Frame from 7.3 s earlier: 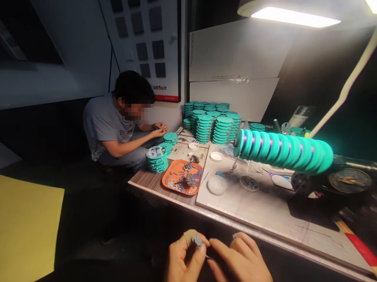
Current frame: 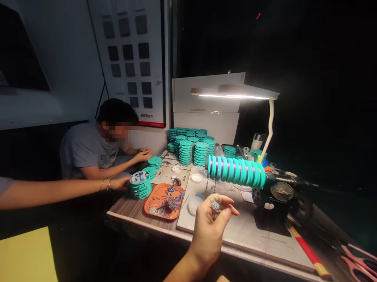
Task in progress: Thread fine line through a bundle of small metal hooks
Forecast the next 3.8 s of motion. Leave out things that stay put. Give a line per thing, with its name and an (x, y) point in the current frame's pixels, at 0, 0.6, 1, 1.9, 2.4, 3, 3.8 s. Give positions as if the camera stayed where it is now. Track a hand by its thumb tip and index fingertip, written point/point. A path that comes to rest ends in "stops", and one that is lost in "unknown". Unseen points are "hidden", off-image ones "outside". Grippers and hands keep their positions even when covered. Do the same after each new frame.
bundle of small metal hooks: (216, 205) (225, 168) (183, 255) (179, 272) (178, 272) (179, 273) (185, 281)
fine fishing line: hidden hidden (203, 275) (194, 276) stops
left hand: (233, 205)/(232, 202) (234, 171)/(245, 169) (194, 261)/(193, 259) (190, 271)/outside (191, 269)/outside (189, 269)/outside (191, 278)/outside

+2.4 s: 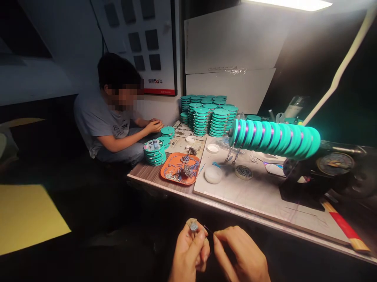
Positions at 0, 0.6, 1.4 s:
bundle of small metal hooks: (193, 227) (194, 228) (200, 233)
right hand: (218, 239)/(214, 245) (216, 239)/(213, 246) (217, 234)/(213, 222)

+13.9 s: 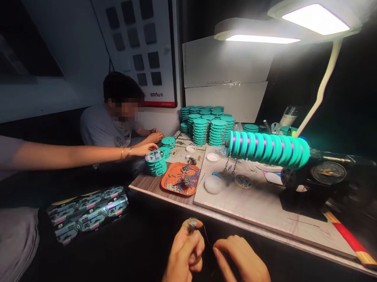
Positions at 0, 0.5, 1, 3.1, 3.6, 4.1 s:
bundle of small metal hooks: (192, 224) (190, 229) (193, 231) (188, 232) stops
fine fishing line: (207, 237) (203, 245) (206, 240) (202, 242) stops
left hand: (200, 228)/(202, 229) (198, 229)/(197, 241) stops

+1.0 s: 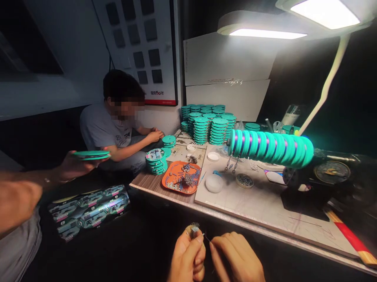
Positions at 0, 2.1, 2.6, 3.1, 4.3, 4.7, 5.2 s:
bundle of small metal hooks: (194, 230) (189, 230) (187, 229) (187, 230) (165, 222) (170, 226) (177, 223)
fine fishing line: (207, 239) (203, 241) (202, 240) (201, 240) (198, 242) (201, 248) (201, 248)
left hand: (204, 231)/(201, 240) (200, 229)/(198, 240) (198, 228)/(198, 239) (197, 231)/(198, 241) (177, 217)/(181, 237) (182, 222)/(184, 248) (190, 227)/(189, 248)
right hand: (215, 245)/(212, 252) (210, 248)/(209, 258) (212, 246)/(210, 254) (211, 248)/(209, 256) (213, 254)/(207, 229) (205, 251)/(204, 250) (200, 256)/(207, 271)

